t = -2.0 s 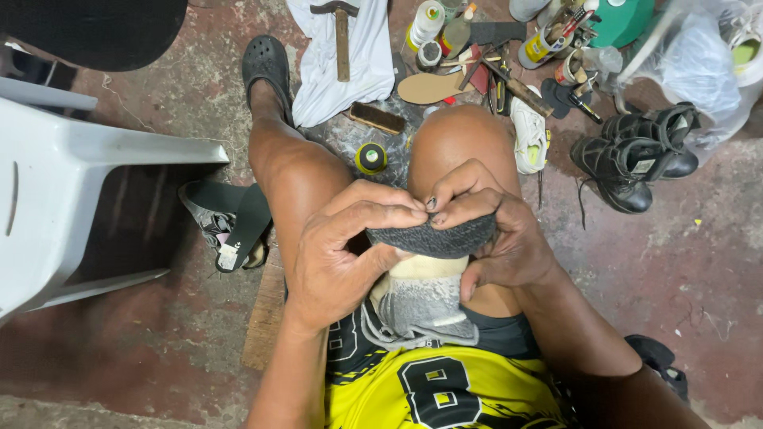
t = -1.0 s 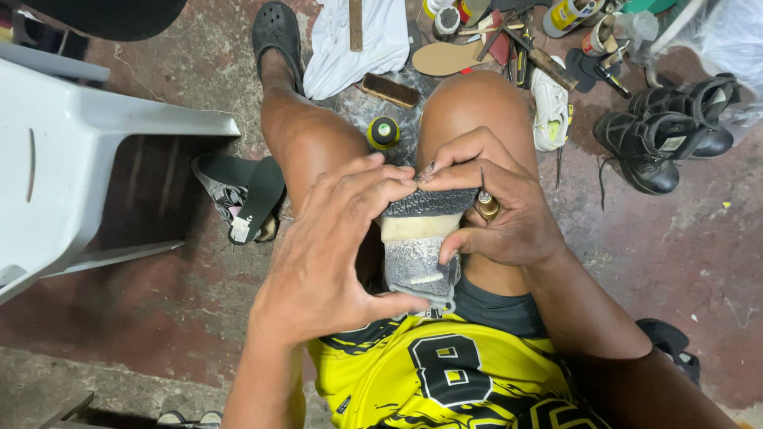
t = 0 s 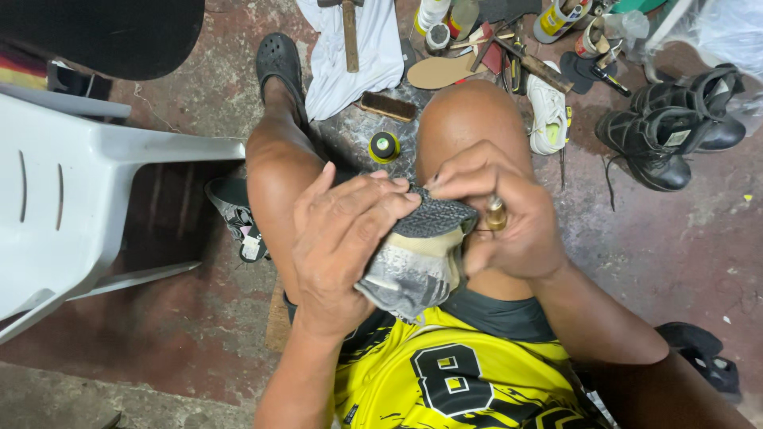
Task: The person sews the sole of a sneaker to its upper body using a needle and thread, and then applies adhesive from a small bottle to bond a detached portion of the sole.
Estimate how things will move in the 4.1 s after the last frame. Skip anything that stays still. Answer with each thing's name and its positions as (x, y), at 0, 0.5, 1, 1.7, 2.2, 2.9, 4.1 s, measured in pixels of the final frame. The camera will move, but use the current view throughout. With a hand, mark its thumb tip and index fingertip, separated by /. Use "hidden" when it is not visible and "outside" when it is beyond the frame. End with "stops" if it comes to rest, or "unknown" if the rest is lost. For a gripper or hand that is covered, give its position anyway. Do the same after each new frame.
grey knit sneaker with cream and black sole: (411, 256) (359, 262) (382, 261) (374, 258) (368, 259) (369, 254) (361, 269)
wooden-handled sewing awl: (495, 209) (514, 189) (478, 179) (455, 190) (451, 186) (449, 196) (412, 179)
left hand: (403, 234)/(407, 197) (348, 226)/(326, 187) (369, 211)/(352, 177) (369, 216)/(352, 177) (364, 212)/(346, 177) (360, 207)/(340, 175) (361, 223)/(348, 191)
right hand: (466, 262)/(447, 186) (514, 185)/(480, 189) (443, 183)/(430, 170) (418, 199)/(407, 191) (422, 189)/(413, 181) (445, 201)/(428, 185) (401, 227)/(400, 206)

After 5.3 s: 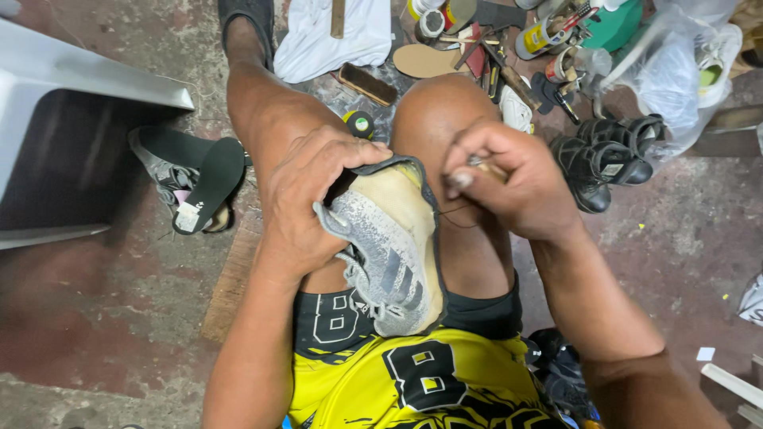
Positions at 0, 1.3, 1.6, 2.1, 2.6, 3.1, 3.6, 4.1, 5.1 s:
grey knit sneaker with cream and black sole: (387, 244) (351, 246) (364, 240) (396, 191) (397, 167) (370, 211) (373, 245) (395, 237) (404, 238)
wooden-handled sewing awl: (482, 164) (479, 215) (473, 208) hidden hidden hidden hidden hidden hidden
small translucent glue bottle: hidden (441, 82) (441, 82) (441, 82) (446, 66) (596, 4) (481, 160) (528, 102) (556, 64)
left hand: (390, 197)/(378, 154) (311, 160)/(293, 121) (325, 146)/(313, 115) (359, 151)/(352, 135) (373, 146)/(363, 123) (362, 181)/(320, 92) (360, 205)/(340, 126) (386, 191)/(373, 133) (393, 200)/(384, 135)
right hand: (454, 177)/(455, 173) (476, 217)/(470, 203) (469, 204)/(477, 194) (437, 112)/(448, 88) (432, 92)/(440, 85) (579, 62)/(581, 48) (492, 189)/(496, 144) (466, 174)/(485, 134) (470, 168)/(489, 121)

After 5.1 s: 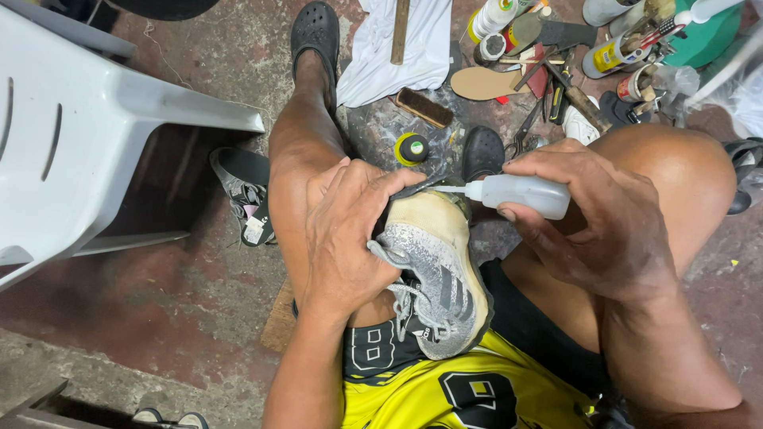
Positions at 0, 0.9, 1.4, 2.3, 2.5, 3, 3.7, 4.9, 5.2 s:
small translucent glue bottle: (521, 194) (602, 166) (624, 151) (635, 151) (633, 154) (595, 202) (564, 217) (588, 212) (568, 230)
left hand: (424, 234)/(416, 175) (423, 236)/(416, 190) (415, 232)/(409, 192) (402, 238)/(400, 198) (404, 241)/(398, 199) (406, 262)/(391, 197) (416, 295)/(389, 184) (403, 259)/(388, 195) (401, 228)/(390, 184)
right hand: (501, 208)/(519, 165) (574, 179)/(598, 130) (575, 177)/(596, 125) (583, 183)/(603, 131) (583, 186)/(601, 131) (545, 238)/(569, 177) (513, 245)/(547, 195) (552, 243)/(576, 183) (525, 245)/(559, 199)

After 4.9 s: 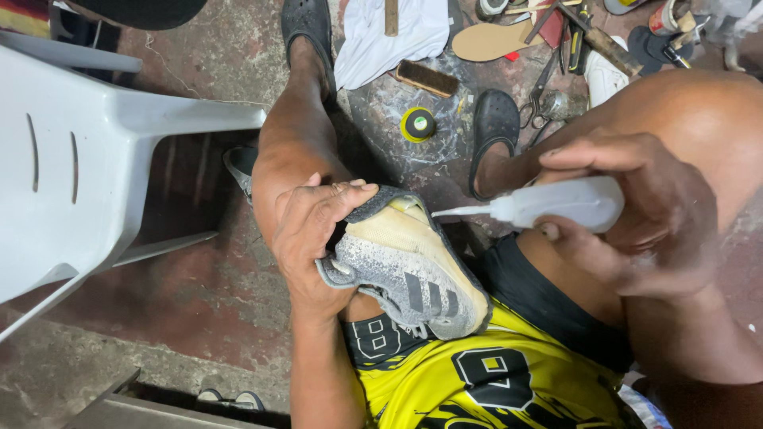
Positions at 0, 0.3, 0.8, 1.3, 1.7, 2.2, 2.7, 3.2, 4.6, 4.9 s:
grey knit sneaker with cream and black sole: (405, 265) (404, 260) (401, 260) (410, 258) (392, 256) (382, 285) (415, 227) (398, 252) (371, 305) (369, 309)
small translucent glue bottle: (560, 205) (541, 225) (507, 232) (559, 205) outside (545, 102) (551, 70) (526, 60) stops
left hand: (381, 263)/(365, 193) (381, 228)/(363, 183) (384, 221)/(366, 178) (383, 219)/(364, 178) (355, 222)/(337, 186) (377, 182)/(358, 140) (367, 215)/(350, 161) (369, 219)/(354, 178) (361, 278)/(347, 230) (365, 277)/(343, 231)
right hand: (544, 228)/(565, 158) (514, 232)/(544, 181) (485, 239)/(502, 203) (546, 209)/(575, 165) outside (535, 107)/(544, 103) (543, 79)/(561, 65) (676, 38)/(663, 43) (388, 245)/(350, 194) (381, 254)/(347, 195)

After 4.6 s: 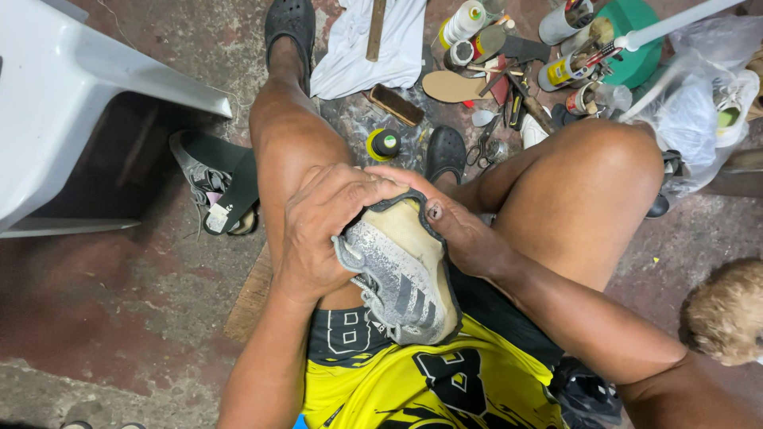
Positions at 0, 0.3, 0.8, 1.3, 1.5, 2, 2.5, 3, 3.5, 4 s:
grey knit sneaker with cream and black sole: (397, 268) (396, 270) (393, 267) (399, 266) (403, 264) (408, 266) (405, 270) (412, 264) (423, 267) (408, 270)
left hand: (400, 236)/(396, 187) (400, 238)/(391, 188) (397, 238)/(391, 188) (396, 236)/(390, 188) (402, 236)/(392, 186) (408, 238)/(400, 191) (412, 247)/(403, 187) (419, 254)/(398, 178) (404, 262)/(409, 162) (396, 301)/(401, 176)
right hand: (436, 205)/(374, 170) (433, 210)/(377, 167) (426, 210)/(380, 155) (440, 212)/(382, 169) (442, 216)/(385, 169) (438, 186)/(377, 174) (433, 191)/(382, 186) (418, 273)/(396, 169) (404, 272)/(392, 187) (397, 262)/(388, 186)

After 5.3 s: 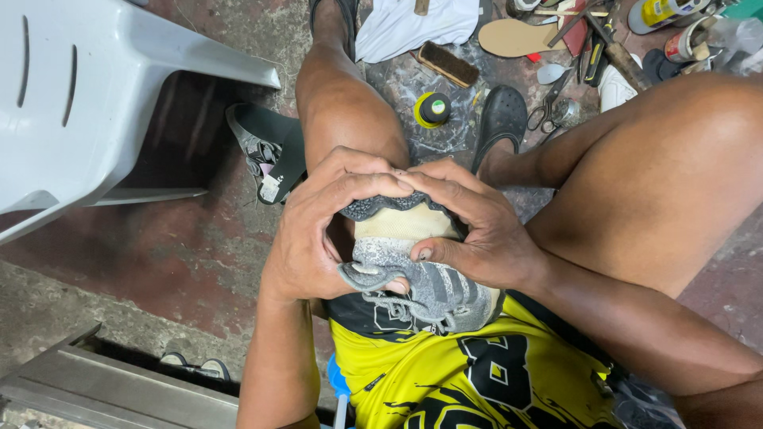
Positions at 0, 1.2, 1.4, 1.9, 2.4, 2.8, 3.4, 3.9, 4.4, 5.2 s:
grey knit sneaker with cream and black sole: (417, 260) (423, 267) (399, 276) (383, 268) (428, 228) (441, 230) (442, 257) (441, 272) (437, 272) (444, 270)
small translucent glue bottle: (550, 74) (550, 74) (550, 74) (550, 74) (557, 84) (597, 57) (611, 206) (569, 247) (558, 273) (564, 253)
left hand: (412, 290)/(398, 187) (406, 290)/(393, 190) (369, 302)/(352, 196) (319, 237)/(323, 169) (404, 254)/(372, 168) (420, 252)/(391, 162) (436, 279)/(413, 163) (430, 287)/(410, 180) (436, 286)/(414, 179) (438, 289)/(422, 178)
right hand: (411, 261)/(402, 177) outside (667, 152)/(656, 143) (558, 125)/(563, 118) (541, 92)/(550, 74) (589, 71)/(592, 63) (549, 229)/(561, 181) (513, 254)/(537, 209) (505, 279)/(531, 226) (505, 259)/(519, 210)

